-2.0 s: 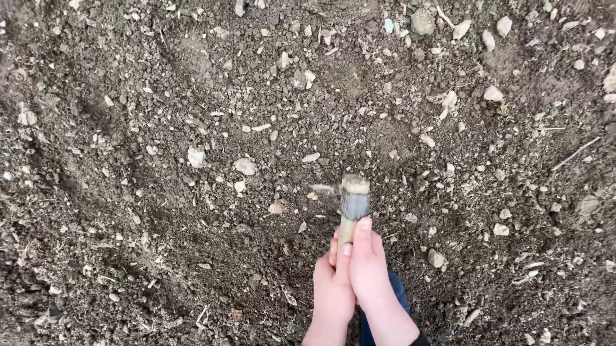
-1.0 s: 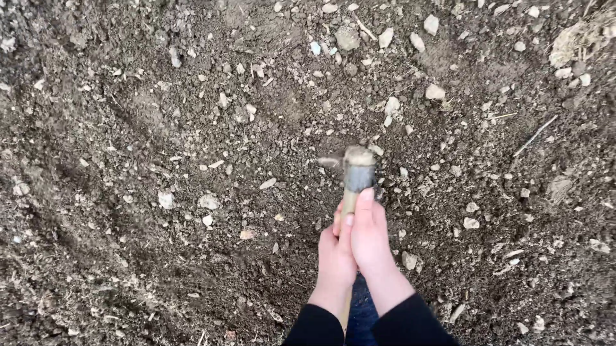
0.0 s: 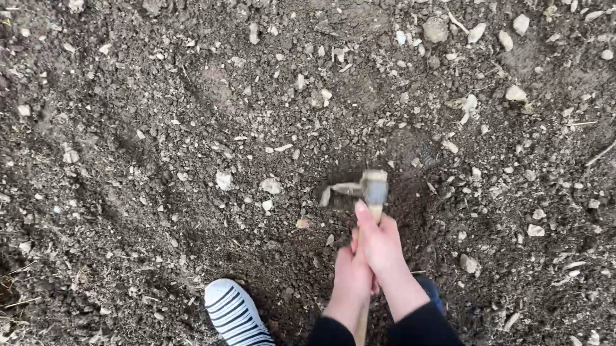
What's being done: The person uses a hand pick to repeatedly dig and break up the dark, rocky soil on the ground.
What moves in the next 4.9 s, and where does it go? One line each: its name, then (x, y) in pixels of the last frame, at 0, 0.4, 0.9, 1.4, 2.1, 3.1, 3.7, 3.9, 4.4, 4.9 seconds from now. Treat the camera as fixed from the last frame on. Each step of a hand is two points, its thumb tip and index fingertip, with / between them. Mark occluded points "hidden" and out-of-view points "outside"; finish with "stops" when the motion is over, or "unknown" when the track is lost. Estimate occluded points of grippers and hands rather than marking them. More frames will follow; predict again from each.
hand pick with wooden handle: (372, 200) (361, 190) (328, 224) (283, 180) (226, 213) (146, 218) (185, 214) (158, 174) (274, 224) (206, 138)
left hand: (368, 225)/(377, 251) (357, 225)/(362, 250) (332, 255)/(343, 280) (283, 222)/(298, 238) (245, 247)/(260, 271) (197, 252)/(204, 247) (203, 245)/(223, 250) (182, 209)/(190, 229) (282, 260)/(296, 265) (225, 189)/(237, 207)
right hand: (362, 194)/(360, 214) (360, 195)/(340, 218) (327, 227)/(321, 255) (282, 213)/(278, 242) (201, 226)/(220, 255) (89, 242)/(131, 250) (155, 226)/(180, 249) (131, 186)/(162, 209) (260, 228)/(259, 256) (186, 146)/(194, 178)

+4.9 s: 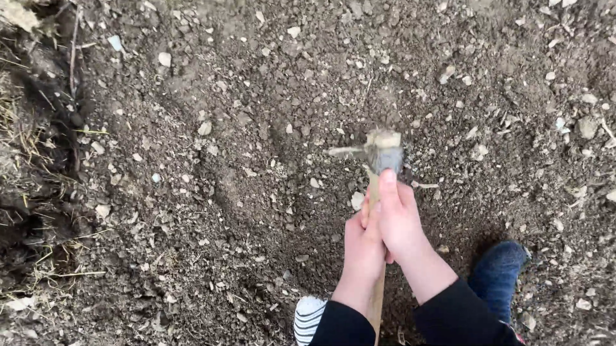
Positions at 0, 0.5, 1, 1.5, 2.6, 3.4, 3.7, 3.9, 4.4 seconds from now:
hand pick with wooden handle: (383, 167) (417, 215) (430, 230) (515, 163) (499, 212) (509, 194) (514, 205) (573, 152) (445, 186)
left hand: (376, 218)/(381, 238) (418, 248)/(421, 264) (454, 254)/(460, 267) (494, 198)/(494, 211) (494, 238)/(496, 259) (519, 216)/(513, 238) (539, 228)/(531, 251) (565, 186)/(555, 211) (443, 213)/(453, 236)
right hand: (386, 176)/(366, 204) (428, 219)/(408, 249) (435, 235)/(414, 260) (554, 169)/(485, 192) (522, 214)/(484, 234) (527, 199)/(487, 213) (529, 213)/(490, 233) (607, 158)/(547, 183) (467, 170)/(441, 199)

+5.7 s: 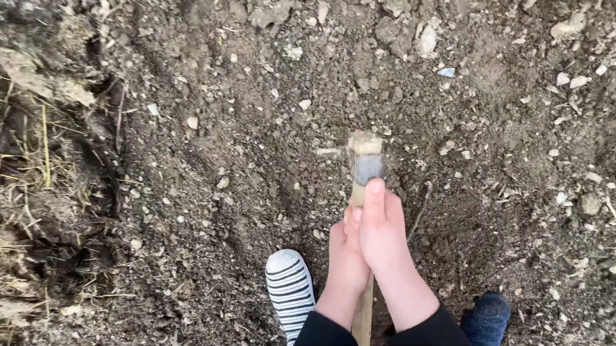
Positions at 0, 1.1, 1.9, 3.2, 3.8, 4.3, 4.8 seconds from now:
hand pick with wooden handle: (365, 175) (341, 179) (394, 165) (427, 215) (509, 144) (503, 184) (493, 209)
left hand: (354, 221)/(367, 235) (336, 214)/(347, 231) (389, 193)/(392, 220) (421, 217)/(429, 246) (495, 173)/(483, 206) (472, 218)/(460, 236) (482, 229)/(460, 247)
right hand: (376, 183)/(348, 214) (343, 184)/(332, 214) (409, 162)/(375, 197) (436, 224)/(403, 240) (528, 160)/(470, 180) (539, 189)/(488, 200) (520, 214)/(477, 230)

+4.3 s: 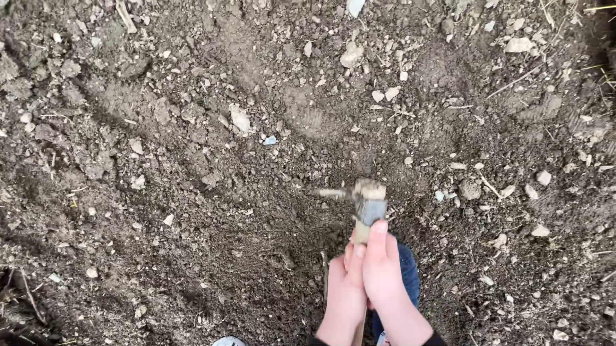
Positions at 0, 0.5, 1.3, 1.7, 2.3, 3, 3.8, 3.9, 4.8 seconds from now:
hand pick with wooden handle: (368, 214) (375, 237) (390, 179) (395, 178) (334, 213) (290, 191) (230, 210) (238, 225) (221, 241)
left hand: (355, 257)/(360, 271) (366, 265)/(369, 278) (390, 210)/(386, 229) (383, 211)/(385, 230) (327, 227)/(339, 249) (282, 220)/(305, 242) (228, 239)/(260, 256) (234, 254)/(263, 266) unknown
right hand: (382, 222)/(350, 244) (388, 241)/(361, 269) (409, 182)/(373, 206) (419, 180)/(370, 208) (349, 216)/(321, 242) (284, 196)/(283, 222) (228, 214)/(230, 243) (233, 230)/(235, 252) (221, 250)/(230, 256)

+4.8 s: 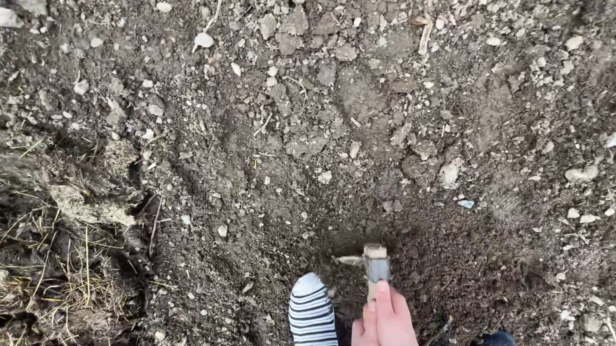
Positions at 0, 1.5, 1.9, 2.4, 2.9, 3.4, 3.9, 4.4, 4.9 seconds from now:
hand pick with wooden handle: (376, 271) (350, 198) (373, 158) (436, 162) (437, 217) (565, 136) (479, 233) outside (482, 203)
right hand: (384, 283)/(374, 286) (357, 205)/(346, 233) (385, 175)/(370, 197) (451, 168)/(426, 200) (443, 225)/(424, 251) (596, 146)/(525, 174) (490, 241)/(461, 256) outside/(599, 161) (480, 207)/(470, 231)

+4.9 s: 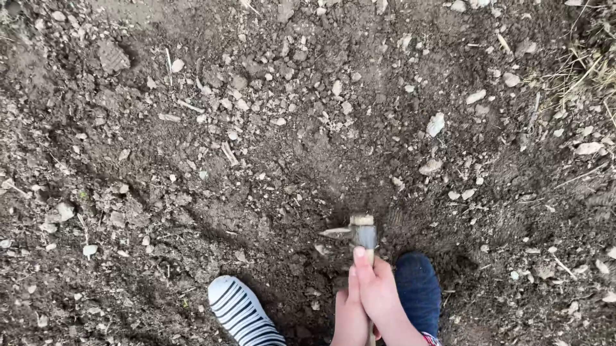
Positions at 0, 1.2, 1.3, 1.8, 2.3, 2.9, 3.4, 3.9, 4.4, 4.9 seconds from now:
hand pick with wooden handle: (363, 239) (293, 167) (281, 180) (271, 220) (277, 250) (162, 225) (258, 245) (219, 201) (243, 202) (271, 223)
left hand: (354, 265)/(375, 291) (281, 205)/(314, 229) (274, 219)/(309, 236) (266, 252)/(296, 263) (270, 279)/(305, 285) (189, 258)/(220, 248) (260, 275)/(290, 281) (227, 235)/(252, 246) (232, 230)/(254, 253) (258, 250)/(288, 264)
right hand: (360, 248)/(362, 272) (285, 180)/(293, 209) (273, 196)/(284, 225) (256, 234)/(270, 257) (266, 261)/(278, 278) (124, 257)/(163, 262) (248, 254)/(263, 276) (202, 219)/(222, 241) (233, 219)/(242, 239) (265, 231)/(274, 255)

